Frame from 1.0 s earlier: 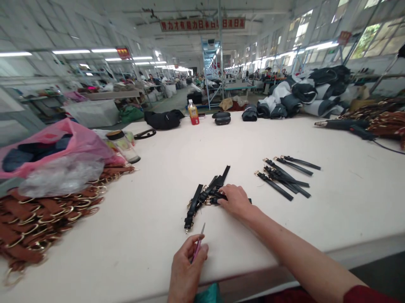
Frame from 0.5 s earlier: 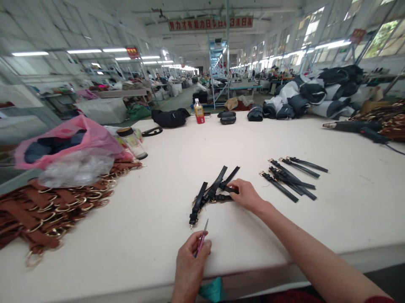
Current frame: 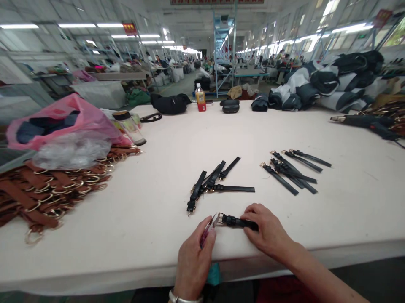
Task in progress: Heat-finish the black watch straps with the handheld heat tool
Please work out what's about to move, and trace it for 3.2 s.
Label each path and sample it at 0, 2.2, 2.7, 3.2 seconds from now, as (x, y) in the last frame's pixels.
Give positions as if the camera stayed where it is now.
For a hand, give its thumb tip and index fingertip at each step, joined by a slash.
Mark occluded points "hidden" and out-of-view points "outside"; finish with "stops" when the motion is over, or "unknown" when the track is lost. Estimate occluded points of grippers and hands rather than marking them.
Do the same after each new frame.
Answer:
small pink-handled pointed tool: (207, 231) hidden hidden (217, 217)
right hand: (250, 228)/(240, 221) (278, 275)/(252, 231) (260, 273)/(251, 247) (230, 226)/(229, 228)

